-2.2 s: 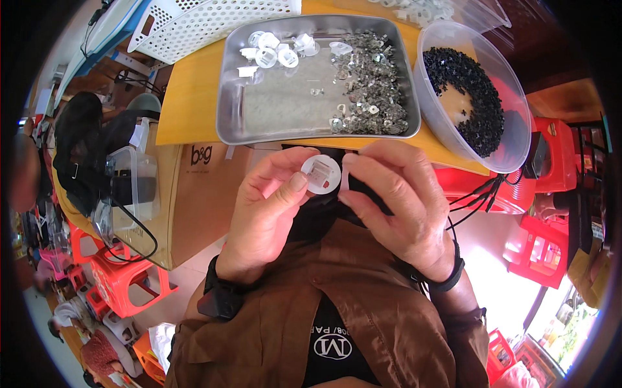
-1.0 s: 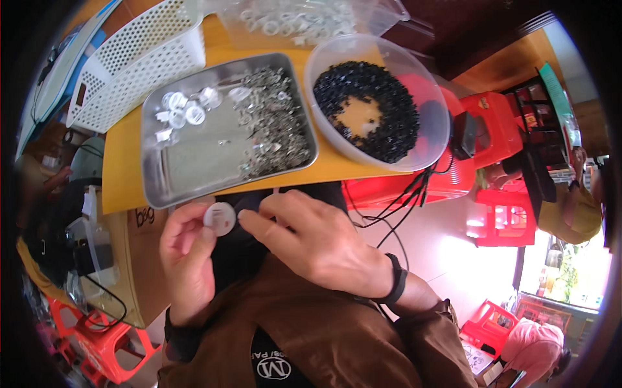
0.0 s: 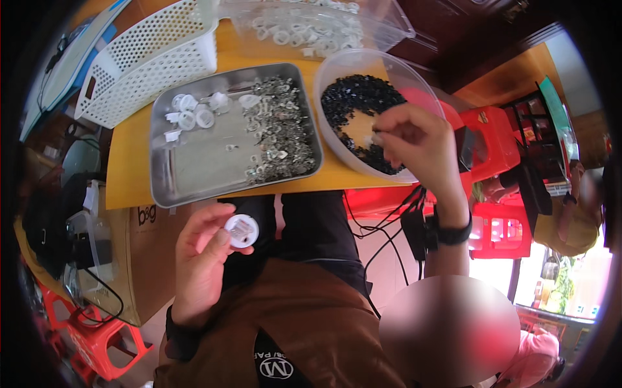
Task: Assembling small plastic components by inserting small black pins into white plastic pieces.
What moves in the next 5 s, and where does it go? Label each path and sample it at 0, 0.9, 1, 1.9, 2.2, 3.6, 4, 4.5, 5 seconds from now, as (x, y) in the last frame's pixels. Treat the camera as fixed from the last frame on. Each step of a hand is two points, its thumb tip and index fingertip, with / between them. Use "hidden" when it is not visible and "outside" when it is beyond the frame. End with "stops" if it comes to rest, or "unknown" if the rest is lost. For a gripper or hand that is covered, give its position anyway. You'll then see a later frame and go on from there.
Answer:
white round plastic piece: (242, 231) (260, 242) (261, 242) (260, 246) (258, 245) (251, 240) (238, 236) (256, 236) (262, 235)
small black pin: (375, 129) (264, 236) (264, 236) (260, 233) (257, 232) (268, 227) (275, 229) (271, 253) (276, 229)
left hand: (224, 231)/(231, 210) (256, 239)/(260, 229) (256, 240)/(260, 229) (255, 239)/(260, 225) (247, 233)/(256, 220) (252, 232)/(262, 216) (241, 233)/(231, 211) (245, 230)/(240, 220) (258, 244)/(254, 210)
right hand: (379, 143)/(382, 134) (277, 242)/(272, 238) (279, 244)/(270, 239) (275, 233)/(270, 222) (272, 234)/(264, 224) (280, 227)/(276, 215) (279, 232)/(278, 223) (276, 251)/(271, 243) (281, 229)/(280, 222)

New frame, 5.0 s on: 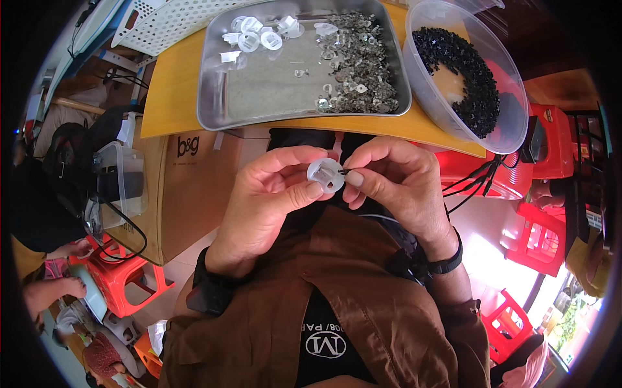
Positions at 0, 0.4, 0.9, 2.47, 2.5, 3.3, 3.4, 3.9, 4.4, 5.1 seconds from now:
white round plastic piece: (326, 176) (326, 173) (328, 175) (329, 171) (329, 171) (331, 168) (329, 170) (325, 147) (323, 152) (328, 149)
small black pin: (343, 172) (336, 172) (335, 170) (328, 174) (328, 174) (328, 173) (327, 173) (320, 152) (318, 158) (325, 149)
left hand: (319, 187)/(319, 146) (323, 192)/(318, 151) (329, 197)/(323, 156) (323, 176)/(314, 157) (323, 177)/(313, 158) (322, 175)/(310, 167) (321, 176)/(310, 165) (317, 157)/(306, 141) (312, 166)/(301, 150) (327, 164)/(313, 144)
right hand: (350, 172)/(348, 164) (348, 177)/(349, 166) (348, 175)/(351, 164) (341, 174)/(344, 163) (342, 175)/(344, 164) (337, 171)/(347, 159) (337, 171)/(347, 160) (327, 152)/(338, 137) (325, 155)/(338, 145) (326, 155)/(335, 133)

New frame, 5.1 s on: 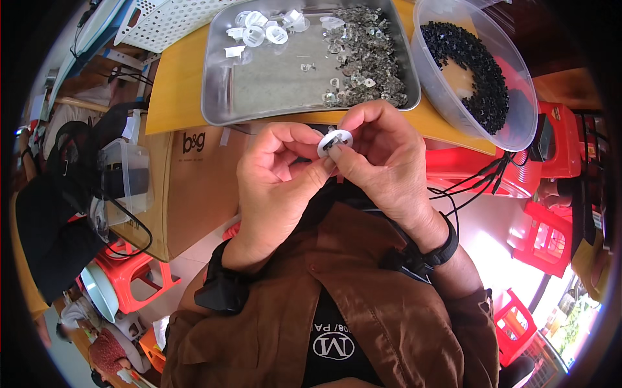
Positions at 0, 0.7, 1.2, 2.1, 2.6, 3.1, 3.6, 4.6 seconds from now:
white round plastic piece: (335, 144) (331, 150) (344, 157) (330, 149) (321, 143) (321, 143) (304, 161) hidden
small black pin: (332, 144) (328, 153) (327, 153) (324, 155) (317, 143) hidden hidden hidden
left hand: (334, 159)/(320, 139) (326, 166)/(318, 143) (335, 178)/(338, 155) (319, 163)/(307, 145) (310, 150)/(310, 131) (315, 152)/(310, 131) (295, 165)/(290, 149) (207, 156)/(197, 123)
right hand: (333, 150)/(342, 127) (338, 157)/(339, 128) (347, 166)/(359, 144) (334, 154)/(348, 144) (329, 150)/(341, 133) (331, 149)/(341, 136) (318, 165)/(317, 152) (298, 43)/(283, 30)

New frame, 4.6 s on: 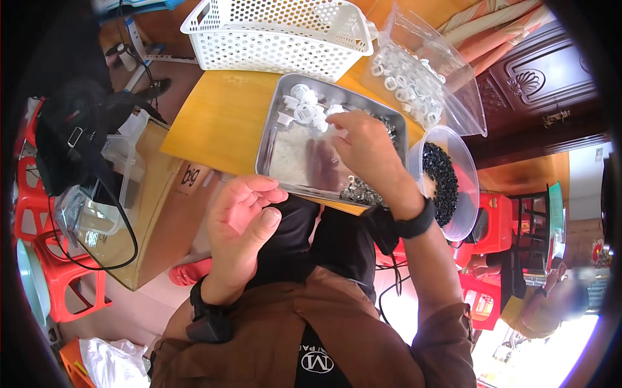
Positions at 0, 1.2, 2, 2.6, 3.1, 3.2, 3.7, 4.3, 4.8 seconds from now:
white round plastic piece: (322, 122) (323, 219) (321, 227) (243, 186) (270, 203) (275, 206) (306, 216) (323, 226) (323, 228)
left hand: (279, 216)/(268, 180) (328, 220)/(340, 195) (309, 220)/(333, 207) (227, 186)/(265, 167) (248, 181)/(288, 194) (254, 183)/(292, 195) (307, 197)/(316, 195) (348, 233)/(344, 207) (346, 238)/(347, 211)
right hand: (337, 136)/(331, 120) (362, 232)/(380, 198) (324, 246)/(340, 203) (370, 191)/(380, 168) (346, 162)/(345, 161) (347, 164)/(346, 161) (368, 214)/(376, 208) (369, 229)/(380, 220) (362, 235)/(372, 226)

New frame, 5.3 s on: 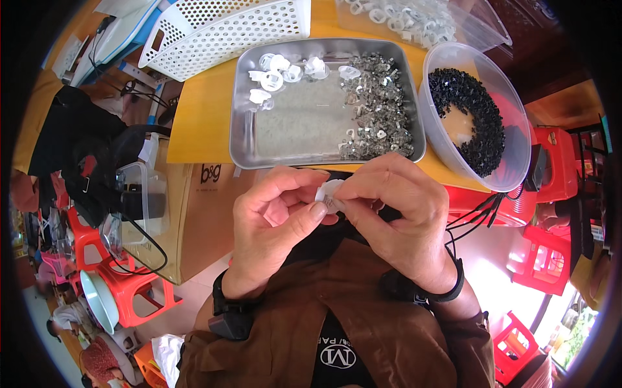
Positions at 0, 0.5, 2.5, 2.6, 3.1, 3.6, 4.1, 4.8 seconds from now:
white round plastic piece: (330, 195) (334, 198) (317, 196) (316, 197) (318, 195) (318, 196) (322, 200) (306, 183)
left hand: (323, 209)/(323, 174) (329, 215)/(327, 181) (313, 196)/(313, 177) (312, 196)/(311, 178) (306, 198)/(307, 176) (307, 213)/(310, 176) (315, 218)/(313, 180) (296, 193)/(294, 161)
right hand: (345, 198)/(342, 190) (345, 199)/(348, 194) (326, 205)/(325, 184) (325, 208)/(324, 184) (321, 212)/(322, 175) (331, 215)/(328, 191) (345, 223)/(333, 196) (337, 229)/(331, 190)

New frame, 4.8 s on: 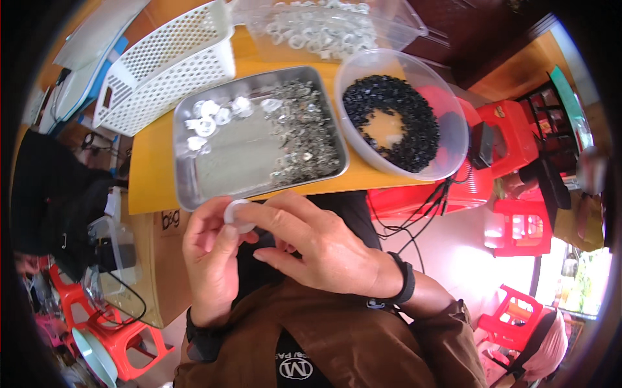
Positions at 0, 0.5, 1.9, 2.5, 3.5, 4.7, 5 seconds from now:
white round plastic piece: (239, 215) (237, 228) (245, 230) hidden (287, 230) (276, 233) (268, 232)
small black pin: hidden hidden hidden hidden (298, 222) (272, 225) (276, 226)
left hand: (231, 226)/(226, 198) (214, 229)/(227, 210) (222, 229)/(236, 213) unknown
right hand: (271, 251)/(255, 218) (419, 148)/(416, 135) (387, 132)/(381, 129) (385, 136)/(383, 135) (304, 227)/(301, 215) (285, 230)/(289, 218) (282, 228)/(280, 225)

